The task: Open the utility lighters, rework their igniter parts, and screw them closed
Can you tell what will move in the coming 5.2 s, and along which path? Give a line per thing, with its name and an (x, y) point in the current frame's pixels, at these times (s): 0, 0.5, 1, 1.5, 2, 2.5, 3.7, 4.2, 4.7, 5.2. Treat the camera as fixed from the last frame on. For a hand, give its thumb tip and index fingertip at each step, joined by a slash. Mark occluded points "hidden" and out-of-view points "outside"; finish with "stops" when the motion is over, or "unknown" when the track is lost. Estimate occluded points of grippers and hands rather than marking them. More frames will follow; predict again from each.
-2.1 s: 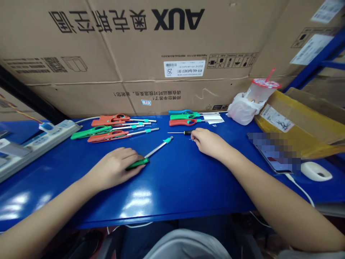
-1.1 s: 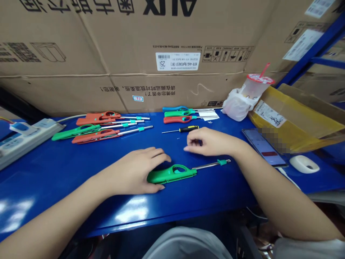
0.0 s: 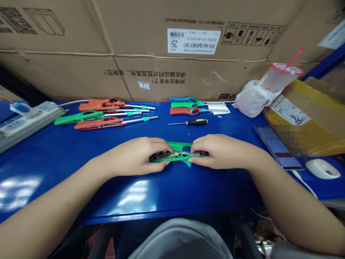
green lighter body shell: (177, 156) (175, 151) (183, 171) (180, 169) (180, 169) (180, 169) (180, 162) stops
green lighter cover shell: (178, 145) (178, 145) (178, 145) (178, 145) (179, 139) (179, 134) stops
teal lighter trigger: (187, 162) (187, 162) (187, 162) (194, 150) (197, 140) hidden (197, 142) stops
clear lighter gas tank: (163, 156) (166, 151) (169, 146) (169, 146) (166, 148) (165, 151) (172, 147) (172, 147) (169, 140) (173, 138)
metal lighter nozzle with igniter wires: (201, 155) (218, 158) (199, 154) (199, 154) (199, 154) hidden (202, 153) (217, 153) stops
left hand: (166, 164)/(172, 158) (167, 153)/(168, 152) (171, 170)/(178, 171) (170, 150)/(171, 147) (168, 151)/(169, 146) (167, 154)/(169, 151) (171, 170)/(169, 160) (164, 148)/(165, 142) (164, 141)/(165, 141) (167, 140)/(168, 138)
right hand: (190, 162)/(197, 162) (192, 142)/(199, 149) (188, 166)/(192, 157) (194, 155)/(198, 153) (195, 144)/(192, 142) (189, 146)/(191, 146) (207, 154)/(209, 155) (207, 128)/(209, 133) (183, 148)/(183, 146) (194, 139)/(192, 139)

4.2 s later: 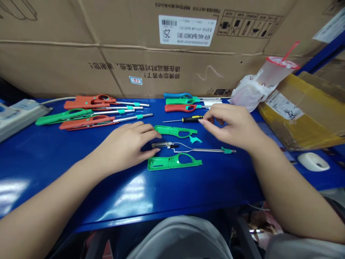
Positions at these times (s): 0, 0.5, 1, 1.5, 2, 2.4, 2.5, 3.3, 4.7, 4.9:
clear lighter gas tank: (161, 145) (164, 138) (167, 136) (165, 143) (165, 146) (166, 160) (164, 163) (163, 144) (160, 163) (160, 165)
metal lighter nozzle with igniter wires: (213, 150) (213, 150) (213, 150) (198, 147) (205, 145) (203, 152) (204, 155) (201, 145) (205, 156) (205, 155)
left hand: (159, 147)/(160, 141) (159, 140)/(160, 139) (162, 138)/(163, 136) (160, 146)/(163, 146) (158, 150)/(163, 148) (160, 162)/(164, 162) (159, 166)/(162, 166) (156, 145)/(158, 145) (155, 166)/(166, 167) (154, 167)/(166, 167)
right hand: (204, 125)/(205, 130) (179, 146)/(178, 144) (189, 137)/(188, 137) (198, 148)/(196, 145) (203, 147)/(202, 147) (203, 157)/(208, 155) (203, 161)/(208, 158) (204, 147)/(201, 148) (208, 160)/(212, 161) (208, 158)/(211, 161)

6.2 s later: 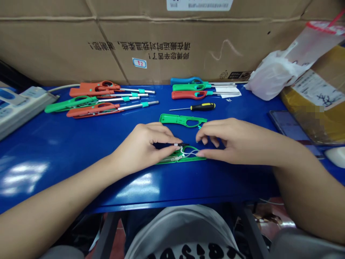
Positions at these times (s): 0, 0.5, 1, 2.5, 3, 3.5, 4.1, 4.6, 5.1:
green lighter body shell: (180, 156) (180, 156) (179, 157) (177, 153) (179, 149) (181, 149) (180, 151) stops
teal lighter trigger: (200, 127) hidden hidden hidden (204, 130) (197, 130) (191, 148) (184, 141) (183, 142)
clear lighter gas tank: (170, 159) (168, 159) (166, 158) (168, 172) stops
metal lighter nozzle with igniter wires: hidden hidden hidden (209, 154) (226, 153) (226, 153) (226, 153) (226, 153) hidden
left hand: (179, 148)/(185, 145) (180, 154)/(178, 149) (173, 160)/(170, 161) (172, 159)/(178, 150) (175, 150)/(176, 146) (179, 143)/(182, 136) (181, 146)/(185, 142) (177, 144)/(175, 143) (178, 146)/(176, 146)
right hand: (200, 154)/(201, 148) (191, 149)/(191, 150) (187, 152)/(185, 153) (196, 150)/(183, 147) (211, 131)/(210, 129) (203, 131)/(198, 131) (191, 155)/(185, 146) (185, 143)/(185, 135) (185, 147)/(181, 142)

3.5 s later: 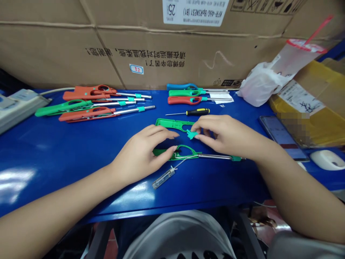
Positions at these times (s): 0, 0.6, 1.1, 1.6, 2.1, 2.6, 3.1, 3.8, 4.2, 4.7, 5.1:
teal lighter trigger: (192, 135) (186, 153) (179, 146) (178, 147) (183, 149) (183, 150) (183, 154) (181, 153) stops
metal lighter nozzle with igniter wires: (220, 157) (220, 157) (220, 157) hidden hidden hidden hidden hidden hidden (206, 154) (204, 153)
left hand: (175, 148)/(177, 140) (176, 151)/(181, 147) (173, 148)/(171, 147) (173, 151)/(171, 150) (169, 153)/(170, 150) (168, 153)/(169, 151) (172, 154)/(171, 152) (173, 154)/(176, 153) stops
right hand: (198, 135)/(193, 136) (186, 160)/(181, 151) (181, 148)/(181, 140) (180, 151)/(177, 146) (187, 153)/(183, 149) (188, 154)/(185, 152) (190, 157)/(186, 157) (186, 155)/(181, 152) (187, 155)/(186, 152) (190, 154)/(186, 159) (188, 154)/(187, 155)

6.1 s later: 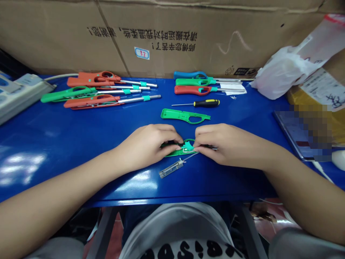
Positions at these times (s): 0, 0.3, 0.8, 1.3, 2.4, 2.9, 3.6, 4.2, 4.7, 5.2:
green lighter body shell: (181, 150) (181, 150) (183, 149) (183, 148) (182, 146) (181, 142) (179, 144) (178, 144) (174, 145) (177, 143)
clear lighter gas tank: (171, 169) (171, 169) (171, 169) (171, 169) (171, 169) (171, 169) (170, 170) (166, 155) (163, 145) (164, 145)
metal lighter nozzle with igniter wires: (210, 147) (210, 147) (210, 147) (210, 147) (209, 148) (209, 143) (207, 143) (206, 147) (207, 147) (219, 144)
left hand: (179, 146)/(183, 146) (179, 147)/(187, 146) (179, 146)/(188, 146) (185, 147)/(185, 142) (185, 148)/(188, 143) (187, 145)/(189, 136) (181, 156)/(172, 151) (163, 158)/(160, 158) (165, 149)/(168, 148) (178, 146)/(184, 135)
right hand: (198, 148)/(202, 156) (195, 152)/(196, 151) (196, 147)/(203, 143) (196, 149)/(201, 147) (195, 150)/(199, 147) (194, 144)/(191, 139) (201, 136)/(197, 134) (193, 152)/(183, 141) (193, 153)/(184, 143) (207, 150)/(201, 137)

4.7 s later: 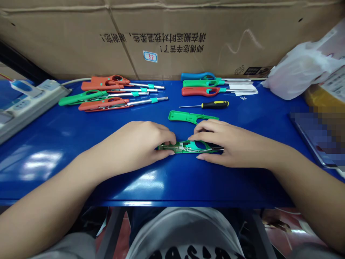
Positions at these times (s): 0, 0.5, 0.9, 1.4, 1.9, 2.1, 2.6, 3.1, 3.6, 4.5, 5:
green lighter body shell: (182, 147) (185, 146) (197, 148) (200, 147) (200, 148) (199, 146) (189, 140) (188, 138) (189, 138) (184, 138) (181, 139)
teal lighter trigger: (192, 146) (192, 146) hidden hidden hidden hidden hidden (191, 137) stops
clear lighter gas tank: (170, 147) (172, 147) hidden hidden hidden hidden hidden hidden hidden (173, 140) (171, 142)
metal lighter nozzle with igniter wires: (216, 150) (229, 148) (222, 148) (222, 148) (223, 150) (227, 147) (215, 138) (214, 139) (218, 138) stops
left hand: (173, 152)/(175, 150) (187, 149)/(192, 138) (189, 150)/(206, 148) (191, 152)/(204, 149) (191, 151)/(204, 150) (191, 149)/(203, 148) (188, 148)/(194, 139) (182, 144)/(189, 141) (181, 145)/(187, 141) (180, 141)/(181, 138) (162, 139)/(169, 136)
right hand: (201, 156)/(192, 145) (216, 153)/(209, 140) (223, 152)/(212, 149) (225, 150)/(210, 150) (221, 155)/(210, 151) (217, 145)/(210, 142) (202, 142)/(197, 137) (201, 139)/(200, 145) (209, 139)/(201, 144) (204, 141)/(206, 140) (205, 140)/(204, 136)

